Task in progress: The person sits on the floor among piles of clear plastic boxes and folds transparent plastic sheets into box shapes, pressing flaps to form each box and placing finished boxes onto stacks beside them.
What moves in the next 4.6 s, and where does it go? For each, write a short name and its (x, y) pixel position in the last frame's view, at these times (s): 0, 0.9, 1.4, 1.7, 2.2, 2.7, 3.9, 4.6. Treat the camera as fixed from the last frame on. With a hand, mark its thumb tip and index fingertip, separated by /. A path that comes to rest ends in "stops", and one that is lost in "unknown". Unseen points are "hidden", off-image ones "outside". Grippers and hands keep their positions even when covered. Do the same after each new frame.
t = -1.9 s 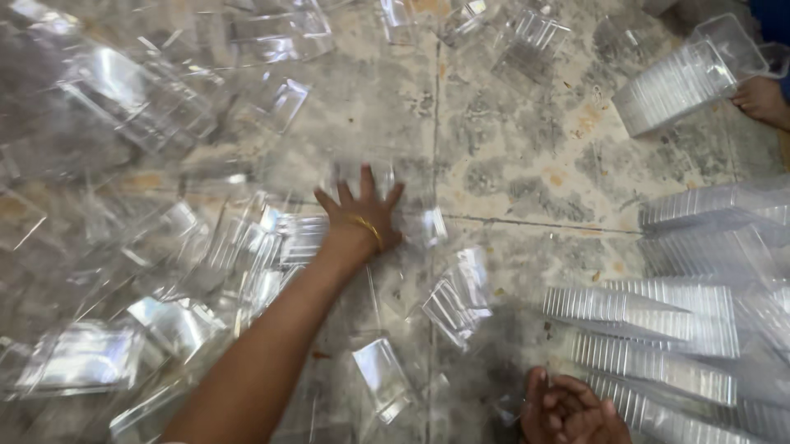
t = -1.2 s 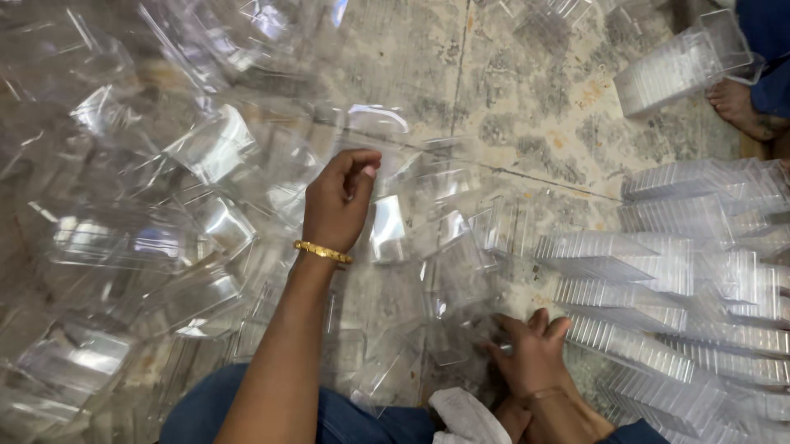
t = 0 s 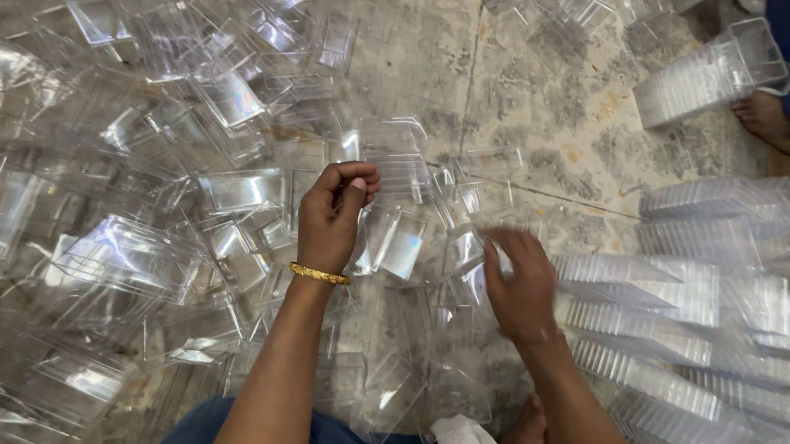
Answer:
stack of nested clear plastic boxes: (393, 164) (383, 148) (379, 146) (362, 124) (362, 171) (336, 169) (268, 149) (220, 147)
clear plastic box: hidden hidden (389, 131) (430, 151) (424, 366) (391, 377) outside outside
clear plastic box: hidden hidden hidden hidden (473, 228) (473, 228) (473, 228) (447, 262)
left hand: (332, 191)/(344, 181) (325, 118)/(334, 85) (383, 133)/(378, 110) (380, 128)/(371, 104) (347, 141)/(344, 112) (327, 138)/(327, 108) (197, 121)/(219, 84) (149, 130)/(206, 83)
right hand: (460, 259)/(459, 239) (435, 179)/(427, 178) (406, 164)/(410, 151) (452, 198)/(458, 180) (455, 398)/(436, 354) (434, 405)/(418, 367) outside/(395, 402) (458, 292)/(471, 272)

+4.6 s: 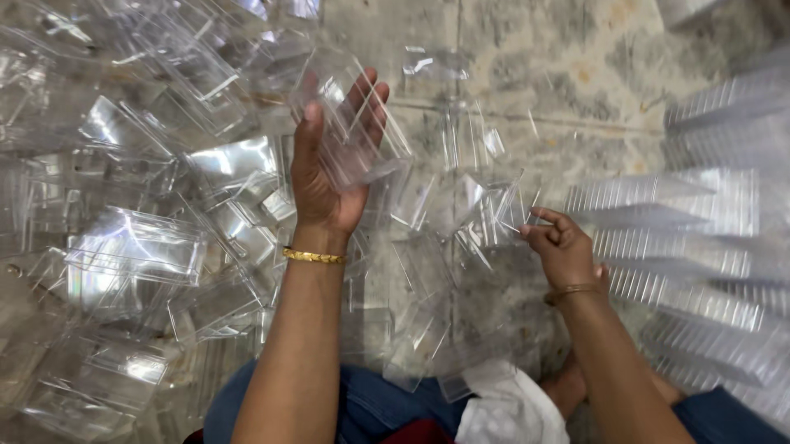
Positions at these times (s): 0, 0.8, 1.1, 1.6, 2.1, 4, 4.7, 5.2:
stack of nested clear plastic boxes: (349, 121) (452, 161) (464, 191) (468, 192) (414, 170) hidden (295, 142) (228, 140)
clear plastic box: (512, 210) (587, 175) (552, 192) (486, 194) hidden hidden hidden hidden
left hand: (311, 111)/(324, 66) (454, 149)/(441, 111) (470, 176)/(455, 143) (474, 183)/(454, 157) (400, 148)/(385, 122) unknown
right hand: (527, 234)/(536, 215) (585, 220)/(602, 197) (568, 225)/(584, 196) (512, 231)/(512, 194) (443, 380)/(438, 323) (374, 337)/(366, 301) (435, 425)/(411, 381) (388, 308)/(365, 279)

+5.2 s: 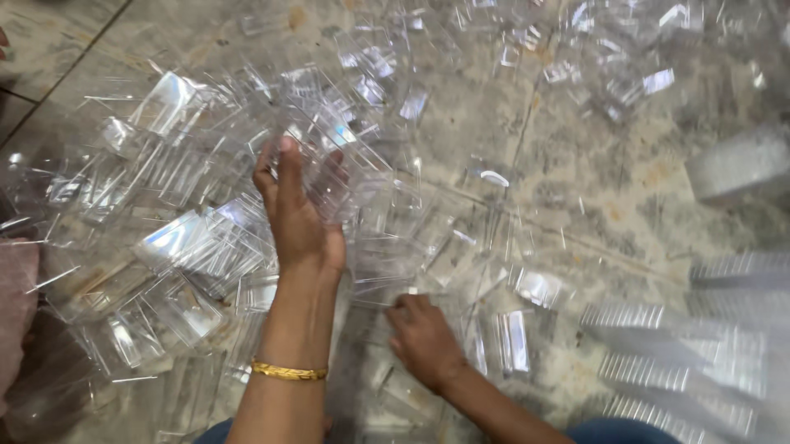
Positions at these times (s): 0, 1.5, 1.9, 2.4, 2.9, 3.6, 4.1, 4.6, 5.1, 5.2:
stack of nested clear plastic boxes: (333, 160) (446, 270) (444, 264) (435, 255) (456, 282) (418, 222) (445, 295) (463, 307) (439, 273) (437, 273)
clear plastic box: (389, 271) (485, 256) (458, 262) hidden hidden hidden hidden hidden hidden hidden
clear plastic box: (537, 287) (537, 287) (537, 287) (552, 268) (478, 280) hidden hidden hidden hidden hidden
clear plastic box: (510, 342) (510, 342) (510, 342) (510, 342) (510, 342) (505, 353) (528, 329) (505, 327) hidden hidden
clear plastic box: hidden hidden hidden hidden hidden hidden (482, 374) (482, 374) (449, 354) (490, 341)
left hand: (289, 151)/(281, 143) (414, 242)/(417, 242) (409, 233)/(414, 231) (418, 226)/(411, 221) (448, 249)/(434, 244) (375, 207)/(380, 196) (419, 266)/(412, 255) (431, 275)/(426, 268) (402, 248)/(398, 240) (402, 247)/(397, 239)
right hand: (391, 347)/(381, 312) (498, 281)/(492, 279) (494, 300)/(467, 273) (554, 278)/(557, 272) (487, 293)/(483, 270) (532, 330)/(537, 311) (542, 306)/(546, 285) (503, 311)/(497, 274) (486, 342)/(496, 319) (508, 322)/(506, 311)

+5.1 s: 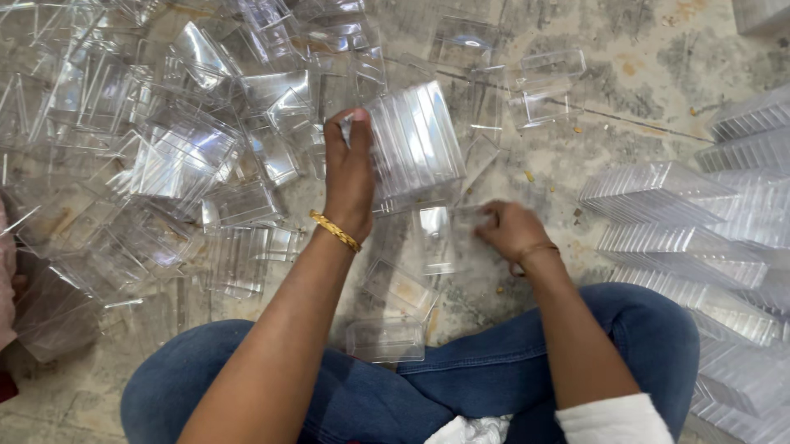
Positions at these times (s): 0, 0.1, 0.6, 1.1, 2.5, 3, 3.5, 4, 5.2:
stack of nested clear plastic boxes: (413, 142) (408, 142) (409, 144) (430, 155) (360, 134) (381, 246) (387, 215) (363, 236) (370, 218)
clear plastic box: (447, 237) (487, 216) (490, 201) (468, 150) hidden hidden hidden hidden hidden
left hand: (362, 115)/(362, 112) (361, 114)/(360, 111) (363, 112)/(361, 108) (383, 128)/(385, 133) (315, 85)/(341, 103) (454, 189)/(459, 155) (419, 154)/(417, 161) (430, 151)/(432, 176) (407, 128)/(410, 145)
right hand: (483, 218)/(494, 194) (505, 193)/(502, 183) (504, 186)/(506, 169) (488, 200)/(498, 144) (442, 237)/(467, 184) (498, 190)/(479, 163) (476, 171)/(502, 117) (514, 180)/(534, 114) (495, 216)/(480, 205)

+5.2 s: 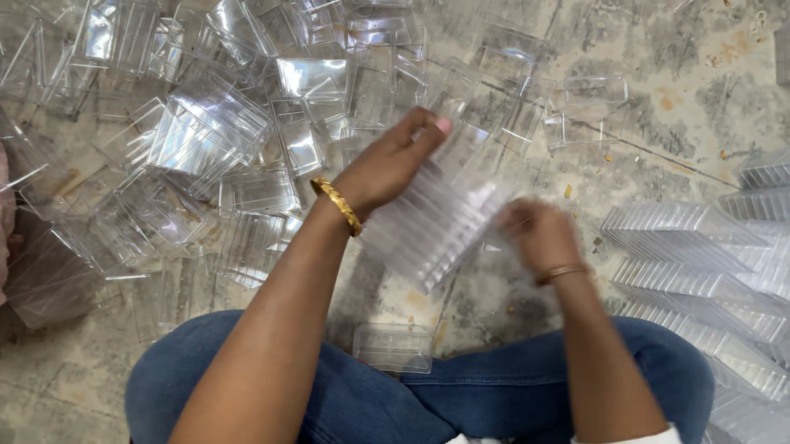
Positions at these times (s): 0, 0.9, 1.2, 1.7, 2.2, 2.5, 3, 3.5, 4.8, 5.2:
stack of nested clear plastic boxes: (438, 216) (459, 170) (497, 139) (464, 151) (532, 189) (588, 249) (679, 259) (675, 282) stops
small bunch of clear plastic boxes: hidden hidden hidden hidden hidden hidden hidden hidden (368, 238) (412, 176)
clear plastic box: hidden hidden hidden hidden hidden hidden hidden hidden (523, 191) (564, 168)
left hand: (446, 125)/(441, 144) (417, 91)/(425, 85) (447, 114)/(427, 78) (367, 91)/(432, 111) (426, 128)/(459, 130) (434, 126)/(439, 120) (434, 125)/(441, 120) (417, 114)/(423, 110) (342, 244)/(355, 214) (431, 206)/(391, 135)
right hand: (511, 227)/(497, 214) (494, 205)/(476, 179) (469, 211)/(515, 159) (493, 237)/(494, 194) (506, 239)/(577, 125) (579, 242)/(536, 193) (636, 258)/(616, 219) (538, 101)/(562, 62) (494, 237)/(504, 229) (590, 193)/(575, 180)

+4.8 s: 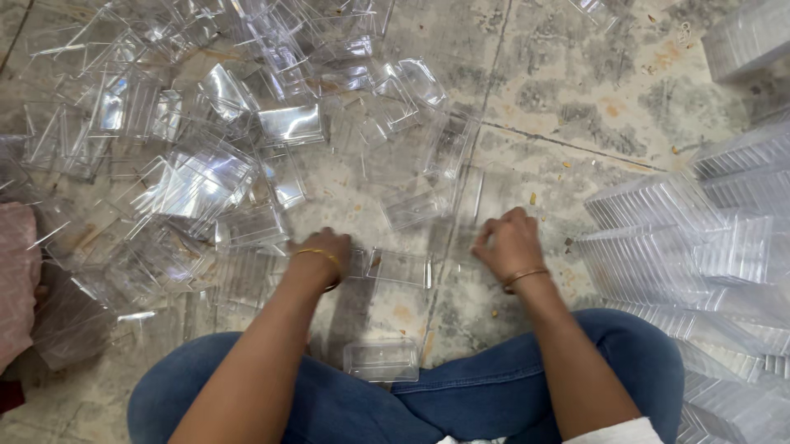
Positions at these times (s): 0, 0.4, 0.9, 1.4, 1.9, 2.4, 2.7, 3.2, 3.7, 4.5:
small bunch of clear plastic boxes: (358, 261) (382, 198) (412, 206) (406, 194) (317, 135) (332, 138) (336, 140) (343, 150) (374, 170) (384, 179)
clear plastic box: (496, 203) (525, 178) (435, 201) (469, 187) (394, 363) (393, 362) (382, 367) hidden hidden hidden
left hand: (334, 269)/(345, 241) (403, 223)/(359, 165) (423, 182)/(395, 175) (410, 172)/(385, 160) (299, 107)/(292, 111) (313, 101)/(307, 110) (317, 101)/(310, 109) (327, 109)/(316, 115) (352, 131)/(364, 142) (381, 144)/(368, 153)
right hand: (476, 249)/(484, 240) (550, 197)/(537, 188) (469, 219)/(452, 204) (480, 223)/(499, 183) (435, 381)/(395, 326) (427, 380)/(400, 331) (413, 395)/(391, 339) (406, 391)/(389, 337) (524, 227)/(527, 217) (479, 188)/(481, 181)

